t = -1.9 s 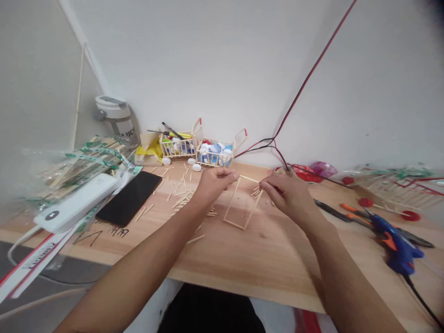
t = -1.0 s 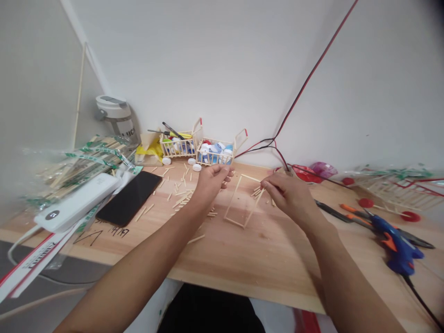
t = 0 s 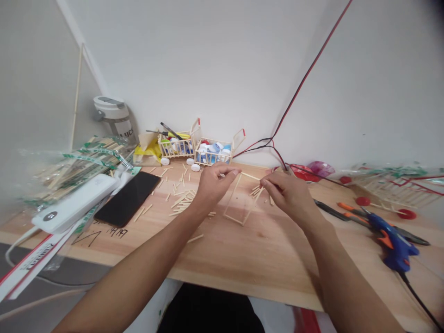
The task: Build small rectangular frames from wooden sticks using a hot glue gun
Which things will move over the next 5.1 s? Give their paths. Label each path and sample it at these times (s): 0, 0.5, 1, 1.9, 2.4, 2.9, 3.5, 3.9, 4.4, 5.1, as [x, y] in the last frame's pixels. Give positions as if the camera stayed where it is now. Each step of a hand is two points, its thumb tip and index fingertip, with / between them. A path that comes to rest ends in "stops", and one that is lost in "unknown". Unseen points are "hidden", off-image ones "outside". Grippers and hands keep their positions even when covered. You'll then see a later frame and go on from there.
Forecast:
left hand: [239, 171]/[243, 172] [239, 172]/[243, 174] [239, 172]/[242, 173] [234, 173]/[229, 174] [225, 165]/[223, 176] [229, 168]/[227, 174] [197, 140]/[200, 160] [179, 132]/[183, 147] [150, 122]/[161, 143] [240, 173]/[244, 168]

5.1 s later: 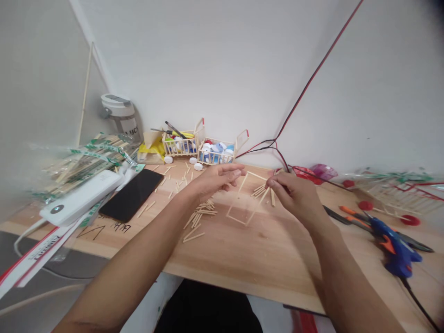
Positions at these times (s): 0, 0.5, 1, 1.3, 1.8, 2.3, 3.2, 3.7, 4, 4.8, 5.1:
left hand: [243, 173]/[247, 168] [226, 157]/[221, 172] [247, 188]/[246, 185] [247, 185]/[245, 187] stops

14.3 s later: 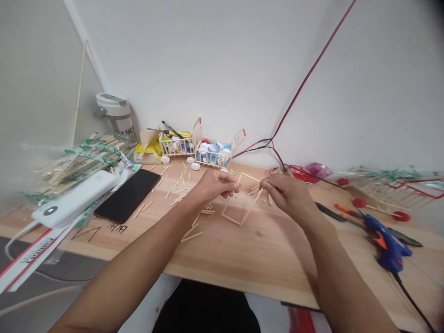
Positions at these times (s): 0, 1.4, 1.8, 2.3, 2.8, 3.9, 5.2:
rectangular wooden stick frame: [241, 198] [241, 199] [241, 197] [240, 197] [241, 197] [244, 207] [253, 200]
left hand: [242, 186]/[239, 189] [243, 186]/[239, 189] [243, 185]/[238, 188] [241, 184]/[238, 187] [240, 186]/[238, 181] [248, 172]/[252, 174] [223, 177]/[226, 179]
right hand: [263, 183]/[267, 194] [265, 181]/[261, 190] [265, 179]/[267, 193] [264, 180]/[262, 186] [263, 181]/[260, 188] [261, 187]/[258, 194] [270, 180]/[280, 193]

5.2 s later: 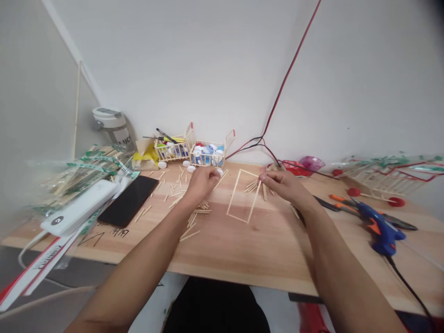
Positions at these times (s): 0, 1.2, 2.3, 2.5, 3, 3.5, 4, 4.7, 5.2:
rectangular wooden stick frame: [244, 196] [235, 212] [238, 222] stops
thin wooden stick: hidden [209, 192] [235, 197] [236, 198] [240, 200] [240, 200] [240, 200] [234, 199] [234, 233]
left hand: [217, 177]/[220, 178] [204, 190]/[206, 192] [220, 194]/[224, 197] [221, 198]/[227, 201] [219, 193]/[225, 194] [222, 187]/[228, 189] [218, 197]/[226, 201] [221, 201]/[227, 205] [220, 201]/[226, 206]
right hand: [260, 176]/[271, 188] [246, 190]/[250, 200] [248, 199]/[257, 207] [248, 199]/[255, 206] [256, 201]/[257, 203] [265, 202]/[266, 209] [258, 224]/[261, 232] [237, 205]/[238, 206] [238, 233]/[239, 237]

